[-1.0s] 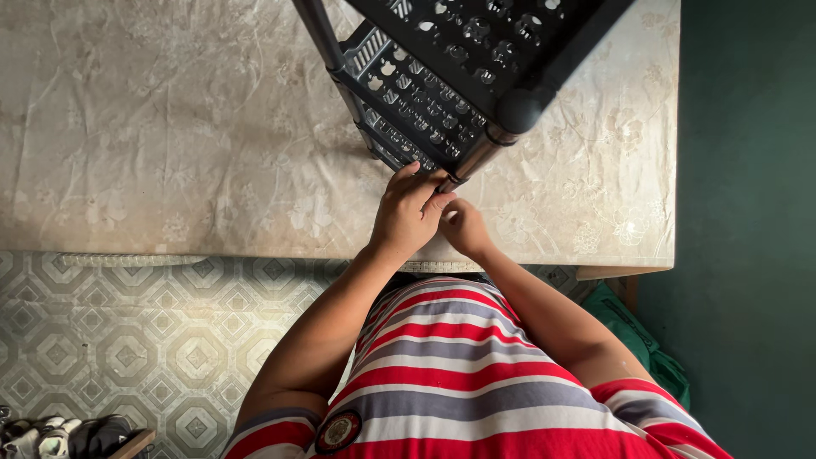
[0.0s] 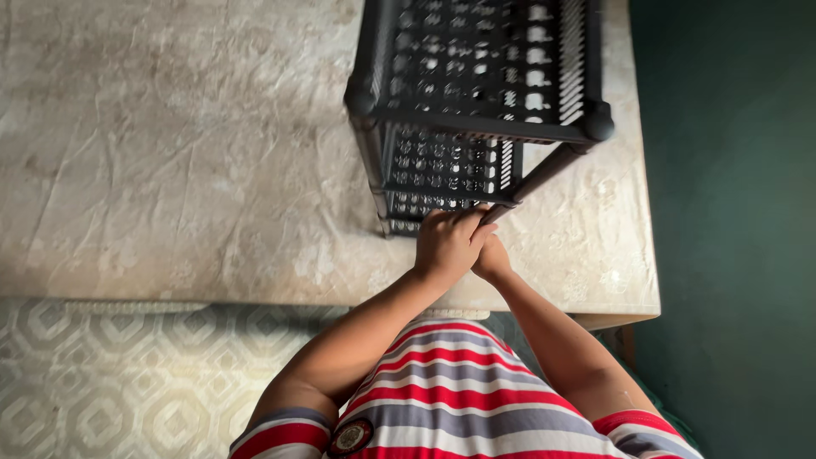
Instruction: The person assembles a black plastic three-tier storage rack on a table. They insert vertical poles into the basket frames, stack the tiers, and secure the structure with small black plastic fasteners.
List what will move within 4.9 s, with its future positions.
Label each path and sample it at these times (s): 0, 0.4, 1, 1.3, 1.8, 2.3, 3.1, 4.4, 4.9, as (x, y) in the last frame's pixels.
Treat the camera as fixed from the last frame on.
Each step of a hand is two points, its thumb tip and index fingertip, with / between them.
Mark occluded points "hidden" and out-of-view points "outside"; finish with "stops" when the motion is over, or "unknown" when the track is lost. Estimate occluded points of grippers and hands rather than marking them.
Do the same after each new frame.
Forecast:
black plastic three-tier rack: (465, 108) (472, 101) (450, 100) (412, 90) (410, 86) (448, 84) (443, 93) (431, 109) (442, 79)
left hand: (493, 228)/(486, 210) (504, 228)/(493, 196) (386, 180)/(401, 128) (391, 199)/(404, 170) (398, 191)/(415, 161) (410, 208)/(404, 173) (436, 216)/(428, 201) (440, 223)/(437, 214) (443, 230)/(440, 219)
right hand: (462, 244)/(463, 235) (464, 236)/(469, 224) (387, 228)/(395, 181) (397, 232)/(398, 219) (391, 225)/(403, 212) (417, 244)/(422, 226) (416, 239)/(413, 225) (427, 244)/(430, 230) (426, 248)/(427, 245)

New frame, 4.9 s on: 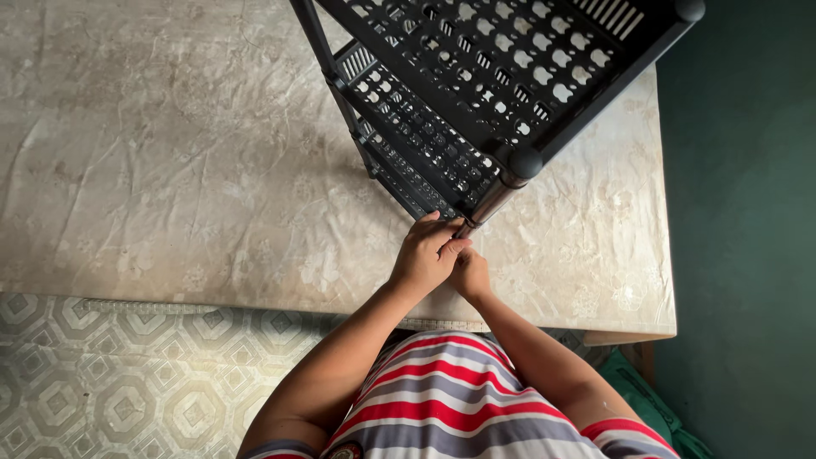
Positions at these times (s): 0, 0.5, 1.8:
black plastic three-tier rack: (465, 89) (465, 81) (492, 85)
left hand: (465, 238)/(462, 227) (420, 226)/(413, 209) (383, 195)/(369, 171)
right hand: (446, 256)/(447, 252) (446, 259)/(470, 239) (521, 209)/(532, 189)

